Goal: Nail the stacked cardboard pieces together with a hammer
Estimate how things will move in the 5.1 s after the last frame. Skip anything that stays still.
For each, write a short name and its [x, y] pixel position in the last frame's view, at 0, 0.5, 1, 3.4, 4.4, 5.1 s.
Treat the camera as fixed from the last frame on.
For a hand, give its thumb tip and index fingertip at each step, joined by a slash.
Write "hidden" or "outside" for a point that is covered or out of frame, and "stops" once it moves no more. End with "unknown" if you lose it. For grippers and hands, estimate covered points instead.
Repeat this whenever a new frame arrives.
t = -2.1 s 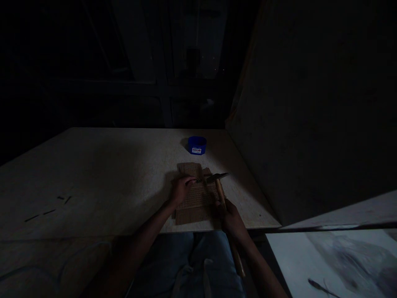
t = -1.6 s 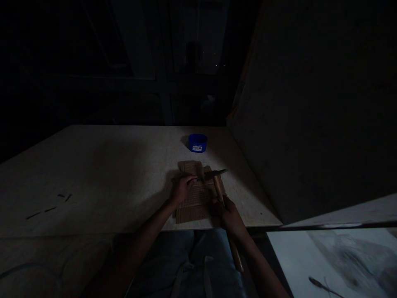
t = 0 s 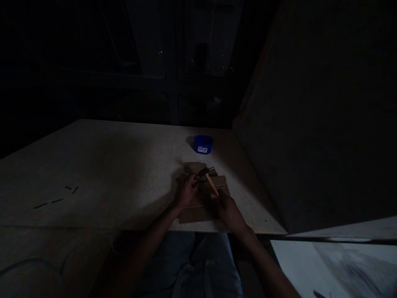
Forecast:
wooden-handled hammer: [213, 185] [210, 186] hidden [195, 197] [223, 201] [222, 203]
dark metal nail: [57, 200] [57, 200] [57, 200] hidden [196, 178] [201, 180]

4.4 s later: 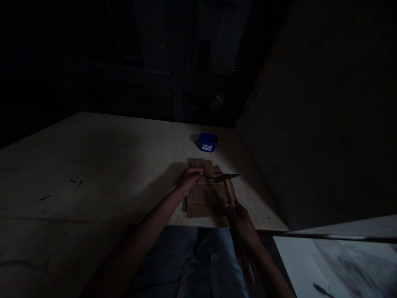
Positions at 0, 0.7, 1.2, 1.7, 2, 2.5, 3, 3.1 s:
wooden-handled hammer: [230, 197] [228, 199] [227, 200] [228, 192] [224, 183] [221, 184] [217, 182] [217, 181]
right hand: [225, 201]/[224, 208] [221, 204]/[221, 207] [221, 205]/[219, 206] [224, 198]/[220, 199] [225, 190]/[218, 194] [221, 192]/[216, 196] [217, 191]/[217, 197] [218, 189]/[216, 194]

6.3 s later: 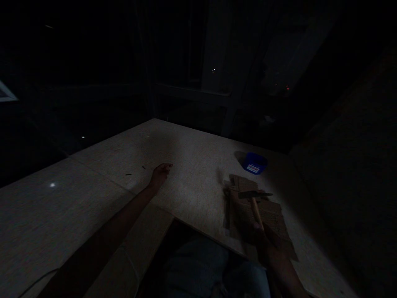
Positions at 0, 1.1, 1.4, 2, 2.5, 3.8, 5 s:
wooden-handled hammer: [257, 214] [280, 224] [281, 225] [271, 208] [270, 206] [311, 229] [276, 208]
dark metal nail: [169, 167] [259, 198] [260, 198] [258, 197] [255, 197] [265, 198] [257, 198]
left hand: [169, 168]/[171, 167] [246, 196]/[248, 197] [245, 197]/[247, 198] [243, 198]/[245, 198] [243, 199]/[245, 198] [251, 199]/[251, 199] [247, 200]/[252, 199]
right hand: [255, 221]/[249, 226] [279, 227]/[267, 228] [279, 227]/[268, 230] [272, 217]/[263, 219] [271, 214]/[264, 219] [298, 234]/[292, 236] [283, 218]/[270, 218]

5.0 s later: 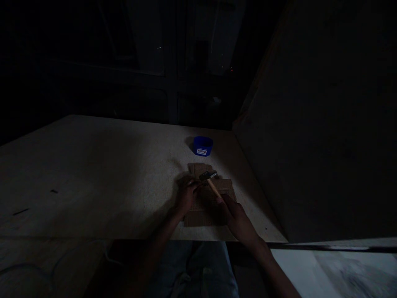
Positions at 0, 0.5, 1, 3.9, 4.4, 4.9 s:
long dark metal nail: [20, 212] [20, 212] [20, 212] [1, 222] [50, 209] [119, 191]

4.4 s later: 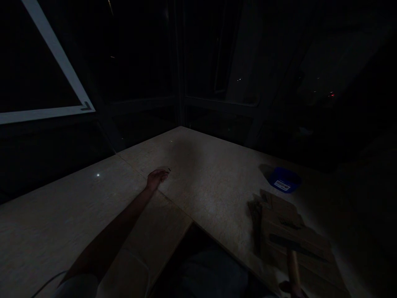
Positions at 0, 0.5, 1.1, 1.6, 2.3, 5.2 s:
wooden-handled hammer: hidden hidden [312, 276] [314, 279] [314, 279] [316, 269]
long dark metal nail: [182, 177] [234, 185] [303, 215] [318, 223] [322, 225] hidden

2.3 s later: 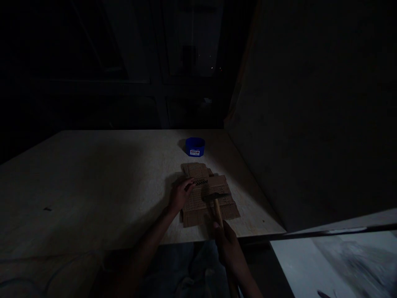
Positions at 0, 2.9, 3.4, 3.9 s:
wooden-handled hammer: [219, 215] [216, 210] [211, 211] [205, 212]
short dark metal nail: [47, 209] hidden [50, 209] [80, 191]
left hand: [195, 185]/[195, 179] [73, 204]/[67, 197] [46, 213]/[51, 212] [82, 197]/[86, 189]
right hand: [216, 221]/[212, 221] [210, 230]/[212, 224] unknown

